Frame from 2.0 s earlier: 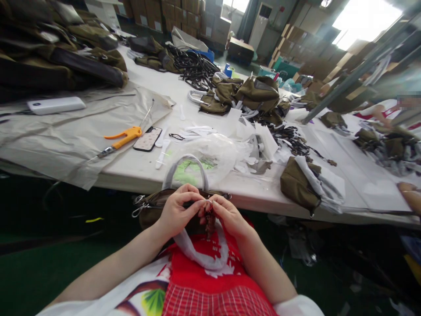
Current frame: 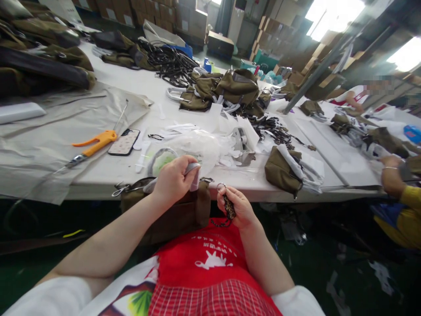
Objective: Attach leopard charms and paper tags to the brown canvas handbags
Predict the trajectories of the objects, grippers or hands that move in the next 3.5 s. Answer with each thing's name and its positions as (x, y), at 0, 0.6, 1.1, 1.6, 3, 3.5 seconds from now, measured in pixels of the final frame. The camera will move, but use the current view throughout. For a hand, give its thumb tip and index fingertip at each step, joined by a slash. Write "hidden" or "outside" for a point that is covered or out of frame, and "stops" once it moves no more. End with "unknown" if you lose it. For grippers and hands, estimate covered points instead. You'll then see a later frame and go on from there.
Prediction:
brown canvas handbag with wrapped handles: (170, 213) (180, 216) (172, 211) (174, 212) (179, 215) (178, 208)
leopard charm: (228, 207) (220, 214) (212, 220) (204, 210) (206, 201) (204, 199)
left hand: (197, 168)/(195, 164) (197, 179)/(212, 170) (196, 183)/(196, 182) (200, 179)/(198, 183) (196, 186)/(189, 191) (148, 171)/(140, 158)
right hand: (226, 190)/(221, 194) (216, 197)/(209, 201) (205, 202)/(203, 210) (196, 196)/(196, 200) (202, 193)/(202, 191) (219, 191)/(222, 187)

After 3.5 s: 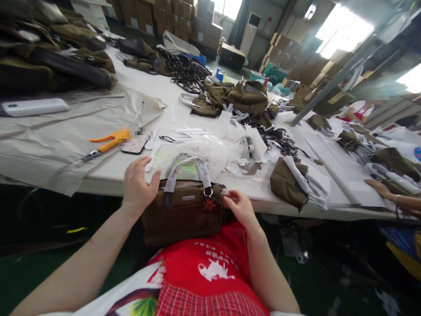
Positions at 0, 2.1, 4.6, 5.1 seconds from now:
brown canvas handbag with wrapped handles: (184, 211) (178, 195) hidden hidden
left hand: (160, 172)/(153, 159) (204, 203)/(204, 208) unknown
right hand: (224, 198)/(227, 194) (211, 202)/(209, 202) unknown

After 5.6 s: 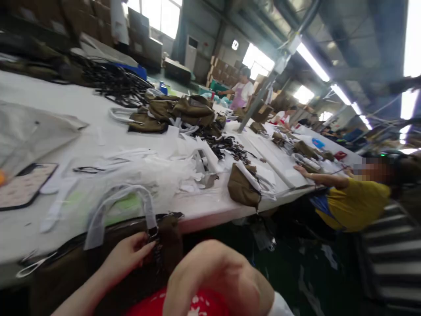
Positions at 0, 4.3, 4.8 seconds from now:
brown canvas handbag with wrapped handles: (105, 266) (102, 273) (110, 274)
leopard charm: (157, 253) (148, 246) (150, 247)
left hand: (161, 242)/(154, 248) (146, 242)/(147, 242) (147, 242)/(147, 242)

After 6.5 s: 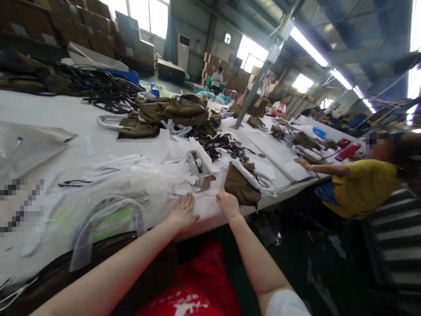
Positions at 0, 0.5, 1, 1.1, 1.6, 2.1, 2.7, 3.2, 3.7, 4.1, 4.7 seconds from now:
brown canvas handbag with wrapped handles: (99, 276) (99, 276) (99, 276) (99, 276) (99, 276) (98, 284) (90, 291) stops
leopard charm: hidden hidden hidden hidden (140, 275) (146, 271) (144, 275) (137, 282) (135, 285) stops
thin plastic tag string: (208, 197) (206, 215) (202, 245) (194, 247) (138, 290) (146, 264) hidden hidden hidden hidden hidden
right hand: (218, 198)/(217, 199) (252, 197)/(249, 197) (216, 247)/(214, 247) (214, 244)/(213, 245) (147, 289)/(142, 292) (152, 266)/(150, 274) (158, 260)/(154, 264) (157, 263)/(152, 269) (154, 265)/(149, 272) (153, 266)/(149, 272) (151, 268)/(146, 274)

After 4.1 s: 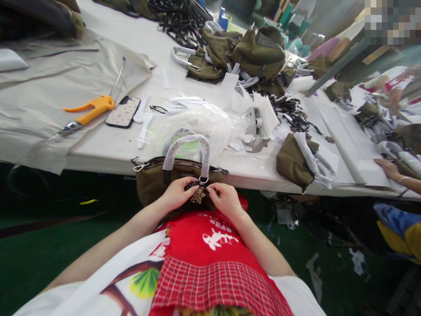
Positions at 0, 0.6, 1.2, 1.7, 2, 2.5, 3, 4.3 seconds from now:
leopard charm: (198, 195) (197, 195) (200, 194) (201, 193) (201, 190) (201, 189) (200, 190) (203, 186)
left hand: (199, 187)/(201, 184) (200, 187)/(201, 185) (201, 188)/(203, 185) (199, 186)/(204, 183) (197, 179)/(200, 181) (201, 179)/(198, 182) (199, 180)/(197, 182) (201, 177)/(201, 171)
right hand: (210, 189)/(206, 192) (208, 190)/(204, 192) (206, 188)/(202, 191) (204, 188)/(201, 192) (204, 184)/(201, 188) (205, 183)/(203, 190) (203, 184)/(201, 191) (205, 173)/(204, 178)

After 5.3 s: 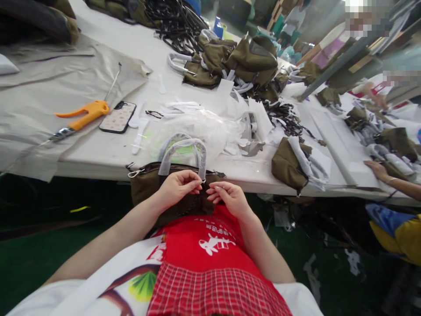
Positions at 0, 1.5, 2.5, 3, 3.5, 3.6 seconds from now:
brown canvas handbag with wrapped handles: (173, 191) (167, 191) (167, 180) (167, 175) (171, 215) (171, 215)
white paper sheet: hidden hidden (229, 98) (244, 76) (187, 192) (169, 182)
left hand: (204, 182)/(200, 183) (201, 190)/(202, 193) unknown
right hand: (215, 189)/(209, 187) (204, 195)/(203, 199) (229, 104)/(228, 105) (256, 89)/(252, 86) (221, 187)/(215, 176) (218, 183)/(216, 173)

